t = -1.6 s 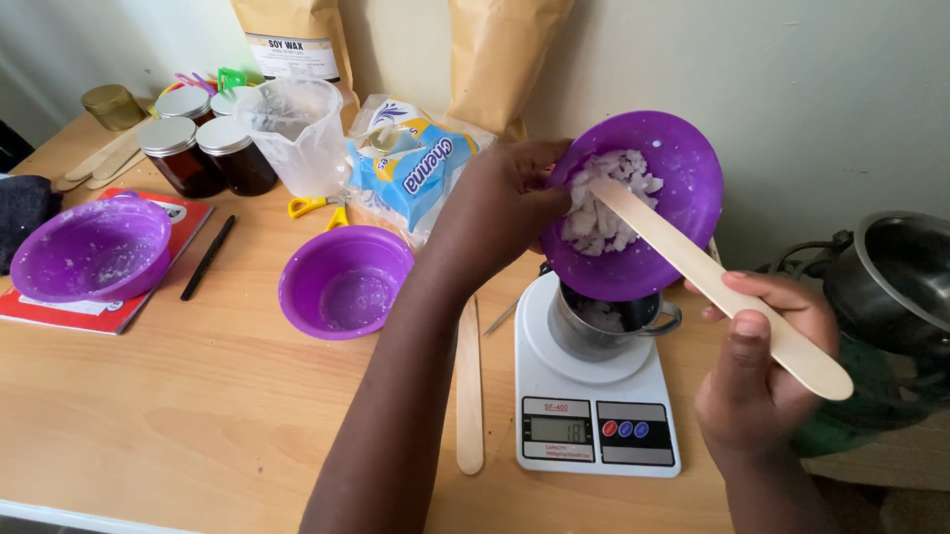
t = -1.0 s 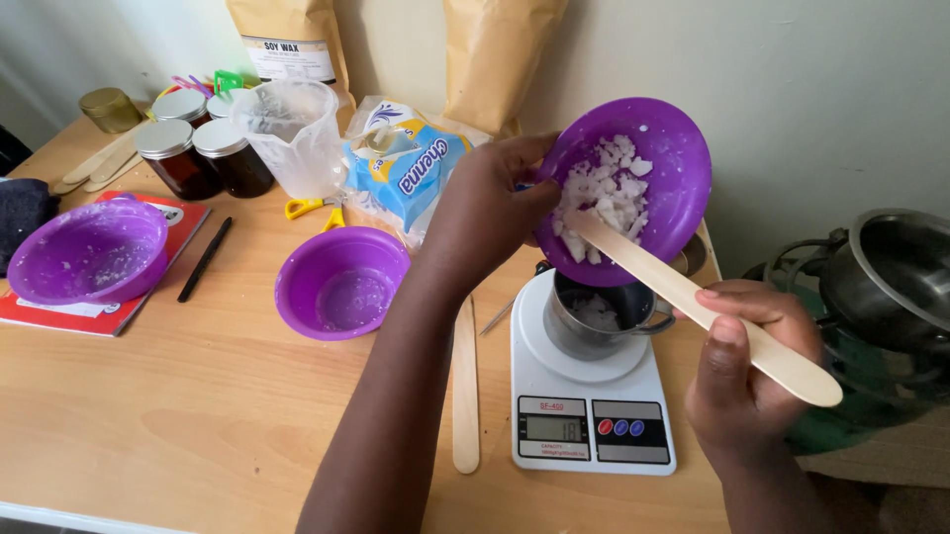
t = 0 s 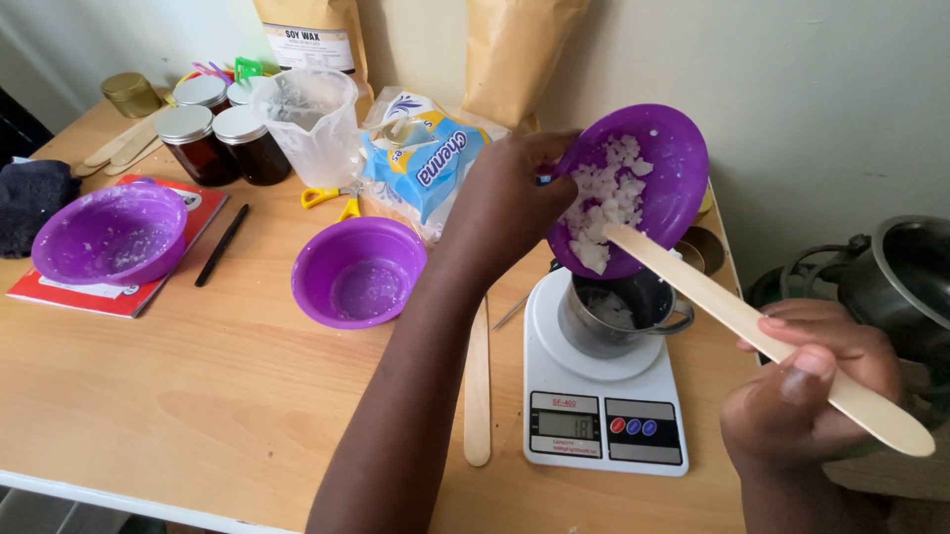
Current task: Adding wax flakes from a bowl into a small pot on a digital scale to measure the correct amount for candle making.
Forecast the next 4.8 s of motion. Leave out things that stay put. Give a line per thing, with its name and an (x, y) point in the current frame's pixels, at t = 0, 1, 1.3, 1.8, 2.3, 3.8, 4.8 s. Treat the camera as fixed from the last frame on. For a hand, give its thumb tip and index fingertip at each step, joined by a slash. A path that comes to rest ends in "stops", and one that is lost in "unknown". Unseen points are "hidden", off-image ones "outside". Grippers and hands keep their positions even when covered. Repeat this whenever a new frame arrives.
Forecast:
purple plastic bowl with wax flakes: (626, 191) (636, 192) (645, 197) (648, 198) (643, 198) (644, 192) (639, 185)
flat wooden stirring stick: (764, 335) (750, 308) (757, 296) (746, 298) (769, 343) (771, 348) (772, 340)
left hand: (555, 191)/(604, 143) (562, 193)/(613, 143) (565, 195)/(622, 153) (570, 195)/(621, 157) (566, 196)/(618, 159) (565, 192)/(615, 150) (559, 186)/(608, 137)
right hand: (815, 353)/(785, 334) (789, 326)/(782, 309) (792, 312)/(791, 298) (778, 308)/(771, 298) (817, 344)/(785, 342) (823, 356)/(802, 348) (831, 344)/(798, 339)

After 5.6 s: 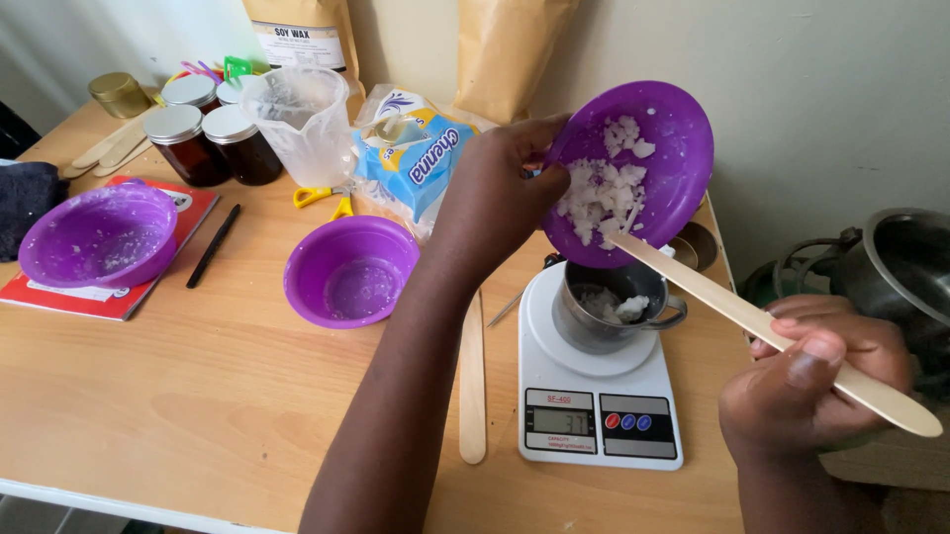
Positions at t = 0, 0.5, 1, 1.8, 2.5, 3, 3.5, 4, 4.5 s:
flat wooden stirring stick: (769, 329) (712, 268) (714, 270) (784, 343) (779, 341) (769, 302) (767, 303) stops
left hand: (547, 180)/(594, 126) (560, 186)/(609, 144) (570, 178)/(612, 142) (554, 178)/(601, 128) (551, 177)/(602, 126) (556, 178)/(600, 125) (550, 176)/(600, 128) stops
right hand: (829, 339)/(800, 330) (728, 295)/(728, 274) (727, 290)/(724, 269) (847, 348)/(801, 337) (841, 344)/(796, 339) (810, 312)/(790, 302) (805, 301)/(783, 303) (825, 310)/(783, 312) (819, 305)/(778, 308)

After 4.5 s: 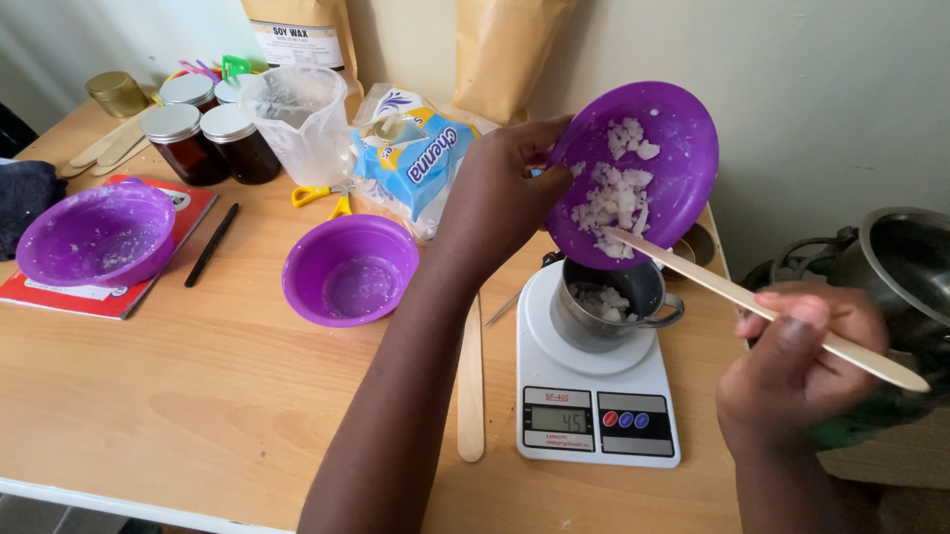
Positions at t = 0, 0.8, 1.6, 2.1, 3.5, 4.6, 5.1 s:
flat wooden stirring stick: (763, 307) (775, 347) (722, 279) (764, 313) (782, 313) (770, 325) (780, 346)
left hand: (553, 177)/(599, 134) (551, 175)/(598, 130) (560, 183)/(607, 135) (550, 181)/(601, 132) (540, 171)/(586, 119) (543, 175)/(591, 132) (544, 175)/(592, 133)
right hand: (815, 303)/(775, 306) (839, 348)/(791, 348) (739, 288)/(733, 277) (814, 311)/(773, 313) (836, 313)/(794, 314) (820, 323)/(779, 318) (844, 349)/(793, 343)

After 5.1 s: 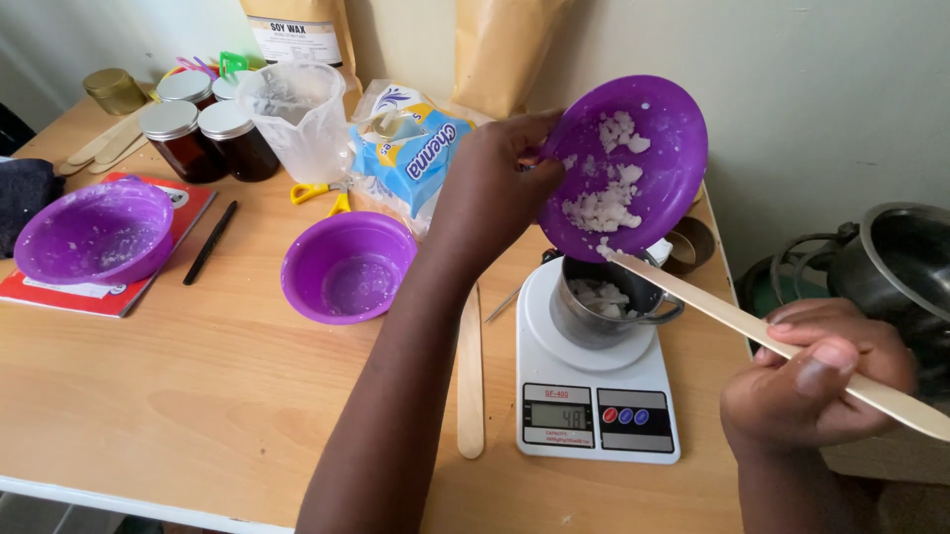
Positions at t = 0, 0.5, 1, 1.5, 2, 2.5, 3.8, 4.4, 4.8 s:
flat wooden stirring stick: (779, 341) (787, 342) (775, 326) (742, 285) (749, 305) (741, 298) (761, 296) (792, 323) (755, 302)
right hand: (843, 345)/(792, 338) (841, 348)/(804, 337) (827, 327)/(788, 323) (764, 287)/(752, 284) (790, 305)/(759, 303) (772, 298)/(752, 297) (796, 320)/(782, 297) (860, 351)/(819, 325) (778, 305)/(775, 296)

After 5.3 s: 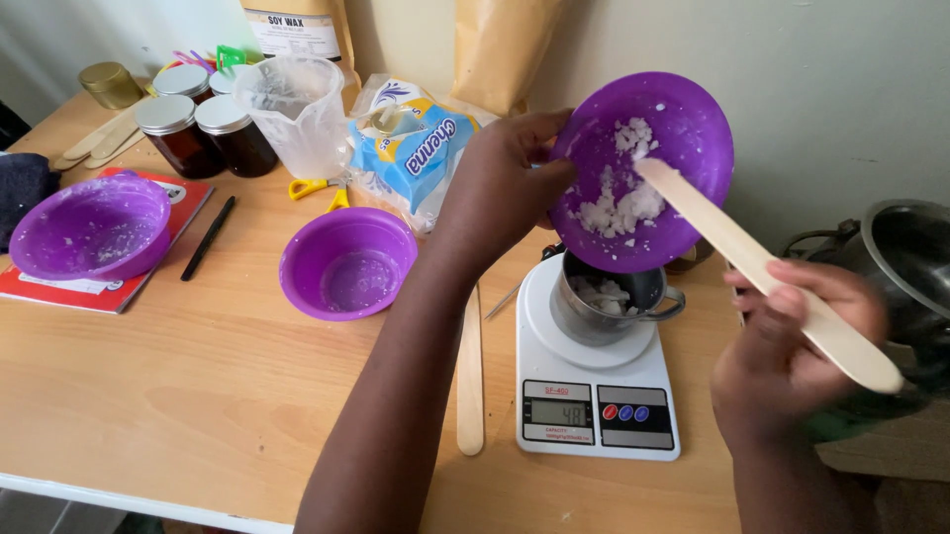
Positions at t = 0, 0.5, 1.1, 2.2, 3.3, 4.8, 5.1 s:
purple plastic bowl with wax flakes: (640, 172) (638, 175) (632, 171) (615, 157) (603, 137) (668, 104) (660, 133)
flat wooden stirring stick: (766, 274) (758, 291) (763, 284) (794, 331) (718, 258) (748, 343) (721, 334)
left hand: (551, 176)/(609, 138) (550, 174)/(601, 143) (548, 172)/(600, 141) (540, 162)/(581, 118) (520, 152)/(548, 118) (637, 105)/(620, 106) (638, 149)/(617, 141)
right hand: (787, 293)/(793, 275) (778, 292)/(777, 286) (797, 280)/(779, 290) (858, 335)/(818, 333) (734, 290)/(743, 267) (784, 322)/(766, 315) (785, 304)/(763, 309)

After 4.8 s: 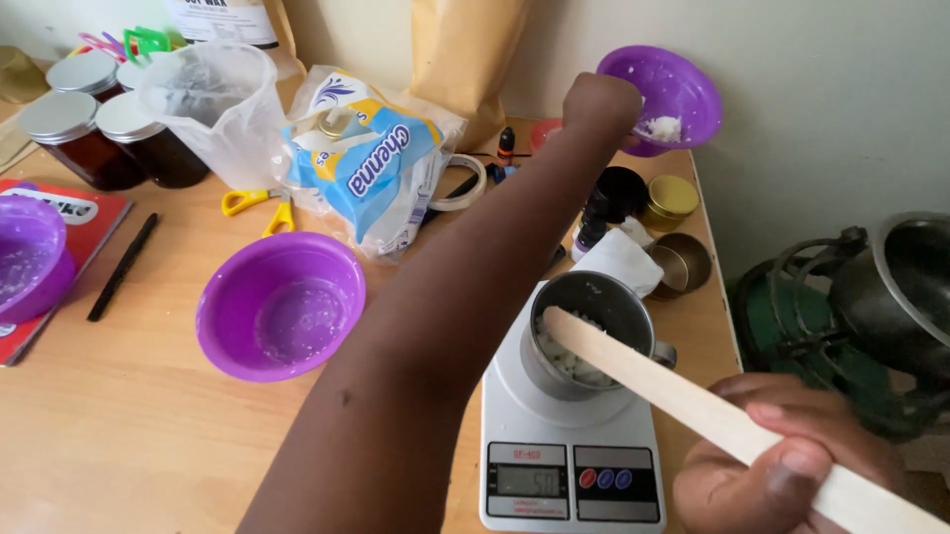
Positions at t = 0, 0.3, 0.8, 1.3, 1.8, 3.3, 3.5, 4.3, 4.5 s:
purple plastic bowl with wax flakes: (659, 101) (649, 130) (651, 133) (643, 136) stops
flat wooden stirring stick: (750, 439) (714, 410) (734, 421) (781, 411) (787, 418) (696, 309) stops
flat wooden stirring stick: (422, 431) (422, 431) (422, 431) (422, 431) (422, 431) (422, 431) (422, 431) (428, 407) (426, 396)
left hand: (623, 101)/(604, 100) (624, 148)/(601, 137) (608, 145)/(621, 135) (629, 118)/(605, 137) (500, 276)/(505, 239) (465, 302)/(476, 288) (458, 339)/(455, 317) (447, 422)/(442, 400) (434, 417)/(418, 410)
right hand: (802, 443)/(775, 413) (803, 416)/(771, 401) (824, 442)/(792, 412) (853, 406)/(814, 380) (857, 402)/(814, 375) (780, 273)/(732, 263) (940, 396)/(839, 326) (662, 433)/(664, 381) (662, 437)/(668, 387)

